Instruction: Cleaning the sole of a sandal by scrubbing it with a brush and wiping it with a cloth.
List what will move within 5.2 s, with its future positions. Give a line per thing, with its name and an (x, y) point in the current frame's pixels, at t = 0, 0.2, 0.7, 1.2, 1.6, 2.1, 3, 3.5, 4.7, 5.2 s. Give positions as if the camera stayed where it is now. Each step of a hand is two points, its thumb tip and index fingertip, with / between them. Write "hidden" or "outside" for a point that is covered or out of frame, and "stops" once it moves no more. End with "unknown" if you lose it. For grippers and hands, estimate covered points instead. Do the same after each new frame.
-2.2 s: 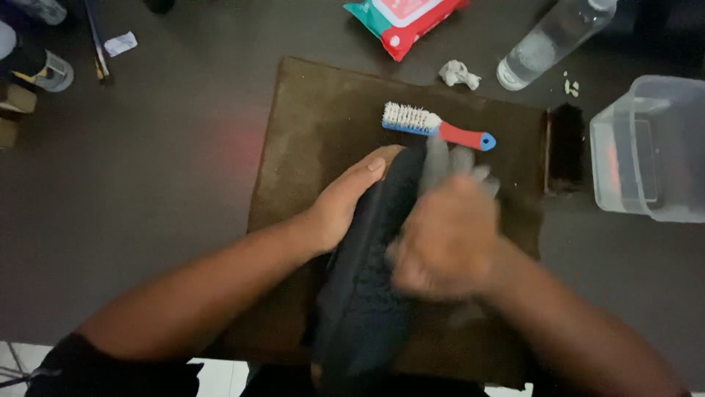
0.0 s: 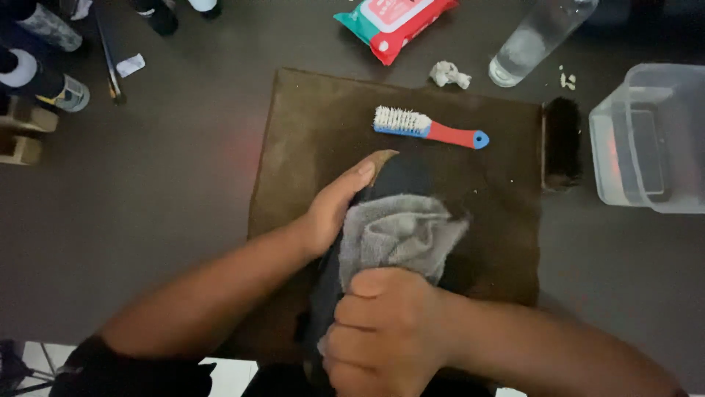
black sandal with cork edge: (342, 278) (370, 276) (367, 264) (370, 262) (364, 256) (369, 260) (364, 256) (367, 251) (349, 252) (362, 266)
gray cloth: (397, 240) (426, 147) (491, 174) (446, 186) (448, 185) (453, 186) (443, 190) (476, 179) (374, 116) (365, 126)
left hand: (371, 163)/(409, 161) (377, 165)/(412, 167) (345, 160)/(405, 153) (353, 189)/(387, 188) (354, 190)/(391, 192) (352, 196)/(390, 201) (351, 190)/(383, 202) (349, 187)/(395, 199) (311, 179)/(403, 145) (343, 201)/(378, 200)
right hand: (387, 265)/(400, 277) (408, 176)/(417, 179) (543, 119)/(519, 128) (433, 168)/(425, 160) (434, 166)/(424, 159) (426, 180)/(425, 160) (396, 244)/(392, 220) (445, 205)/(462, 165) (425, 124)/(406, 132) (385, 152)/(378, 125)

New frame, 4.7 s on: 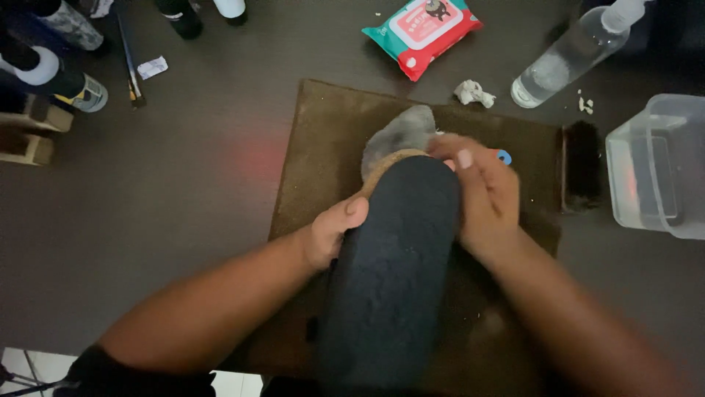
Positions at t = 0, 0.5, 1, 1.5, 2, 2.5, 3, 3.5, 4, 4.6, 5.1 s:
black sandal with cork edge: (390, 278) (389, 287) (388, 273) (388, 274) (391, 269) (408, 228) (409, 227) (415, 227) stops
gray cloth: (401, 137) (390, 145) (344, 71) (327, 67) stops
red and blue scrub brush: (498, 157) (498, 157) (498, 157) (460, 146) (534, 164) (516, 258) (495, 260) (487, 258) (476, 257) (514, 237) (515, 213)
left hand: (361, 206)/(439, 170) (370, 221)/(407, 221) (378, 187)/(415, 196) (380, 162)/(417, 159) (399, 149)/(424, 152) (420, 113)/(444, 125) (414, 148)/(441, 161) (426, 169)/(432, 186) (429, 170)/(432, 184) (423, 170)/(429, 189) (423, 169)/(439, 183)
right hand: (465, 152)/(442, 157) (419, 175)/(412, 148) (388, 79)/(400, 38) (472, 163)/(474, 141) (538, 181)/(534, 154) (486, 250)/(485, 218) (467, 267)/(451, 205) (462, 261)/(445, 209) (449, 278)/(440, 213) (507, 238)/(481, 211) (503, 169)/(506, 183)

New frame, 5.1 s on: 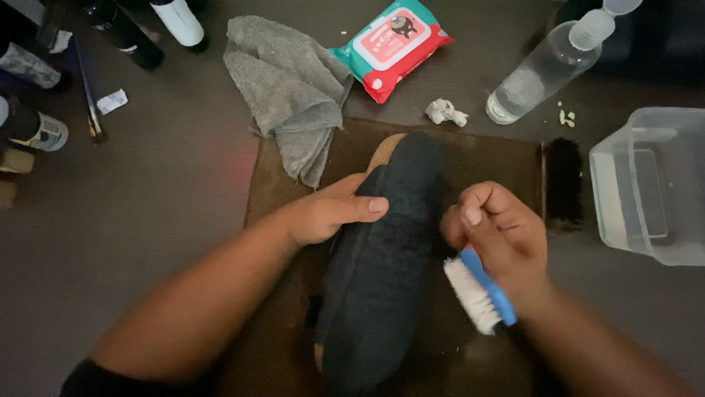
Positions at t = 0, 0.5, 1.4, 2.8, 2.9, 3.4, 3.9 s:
black sandal with cork edge: (379, 262) (372, 265) (370, 262) (367, 278) (366, 279) (362, 256) (366, 255)
red and blue scrub brush: (469, 262) (451, 273) (397, 332) outside outside outside outside
left hand: (384, 204)/(403, 216) (375, 205)/(396, 217) (368, 216)/(384, 211) (373, 205)/(391, 205) (373, 203)/(393, 201) (362, 199)/(385, 190) (368, 198)/(388, 184)
right hand: (463, 206)/(467, 220) (447, 290)/(463, 258) (397, 305)/(415, 301) outside outside outside outside

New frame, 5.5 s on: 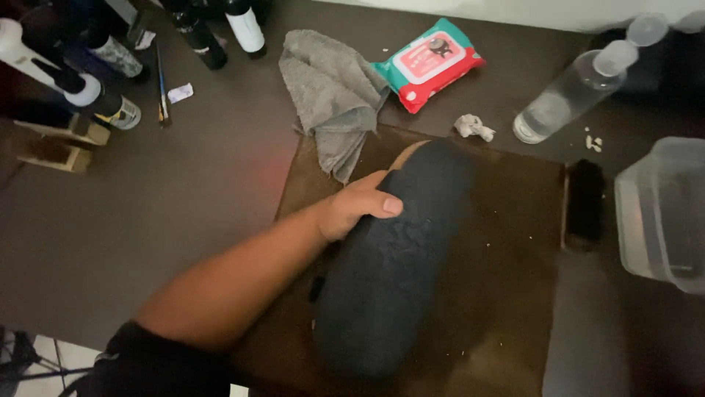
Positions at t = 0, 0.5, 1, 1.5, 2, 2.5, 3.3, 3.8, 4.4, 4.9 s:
black sandal with cork edge: (393, 258) (392, 251) (395, 248) (380, 258) (370, 257) (367, 255) (364, 256) (370, 257) (388, 258) (388, 265)
left hand: (399, 209)/(420, 215) (398, 196)/(415, 212) (393, 198)/(427, 197) (374, 203)/(402, 190) (366, 199)/(389, 188) (357, 198)/(384, 187) (353, 199)/(378, 186) (360, 198)/(386, 189) (393, 193)/(420, 189) (398, 198)/(420, 202)

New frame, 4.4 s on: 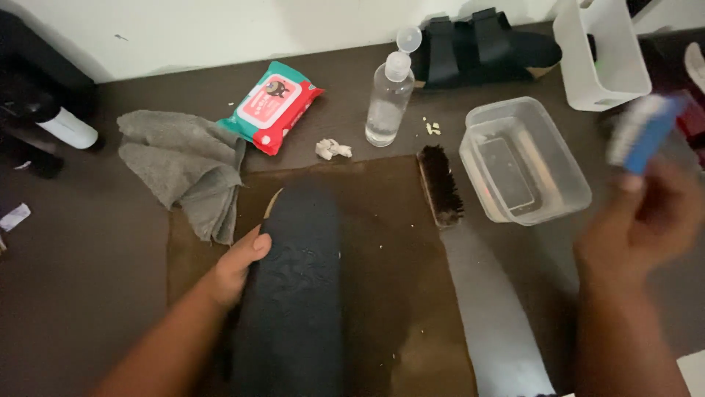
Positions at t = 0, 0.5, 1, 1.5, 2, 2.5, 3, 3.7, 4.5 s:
black sandal with cork edge: (291, 298) (289, 306) (287, 308) (280, 304) (281, 305) stops
red and blue scrub brush: (636, 163) (608, 168) (348, 339) (298, 379) (309, 321) (320, 309) (298, 382) (303, 326) (272, 371)
left hand: (268, 237)/(304, 219) (273, 240)/(303, 233) (276, 238)/(299, 254) (279, 244)/(286, 260) (276, 245)/(287, 259) (274, 243)/(288, 260) (270, 245)/(280, 264) (274, 242)/(285, 261) (273, 240)/(285, 261)
right hand: (617, 172)/(627, 166) (602, 181)/(602, 180) (340, 315)/(361, 305) (283, 353)/(299, 342) (301, 297)/(319, 293) (312, 289)/(324, 278) (285, 363)/(302, 352) (297, 306)/(312, 299) (267, 346)/(283, 337)

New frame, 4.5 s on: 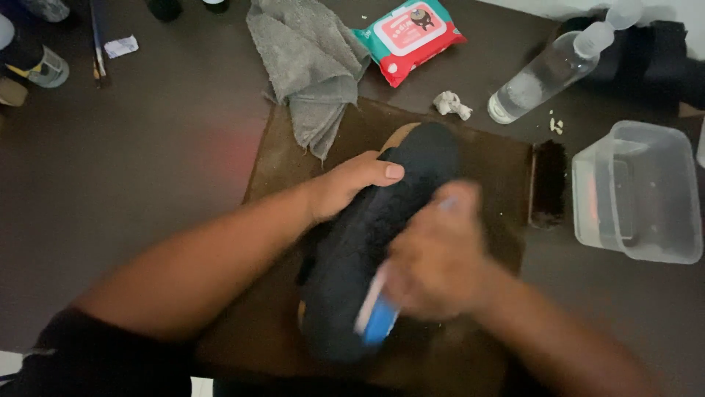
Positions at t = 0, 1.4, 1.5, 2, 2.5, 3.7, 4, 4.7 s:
red and blue scrub brush: (386, 296) (426, 232) (418, 241) (378, 310) (393, 283) (416, 237) (380, 304) (357, 336)
left hand: (397, 173)/(395, 199) (401, 153)/(407, 202) (404, 152)/(410, 199) (406, 165)/(393, 202) (402, 147)/(416, 197) (410, 155)/(412, 201) (409, 162)/(408, 201) (410, 160)/(406, 200)
right hand: (390, 270)/(400, 269) (433, 203)/(431, 197) (433, 208)/(444, 221) (389, 271)/(394, 278) (399, 251)/(420, 266) (422, 211)/(426, 206) (384, 278)/(387, 281) (360, 298)/(372, 312)

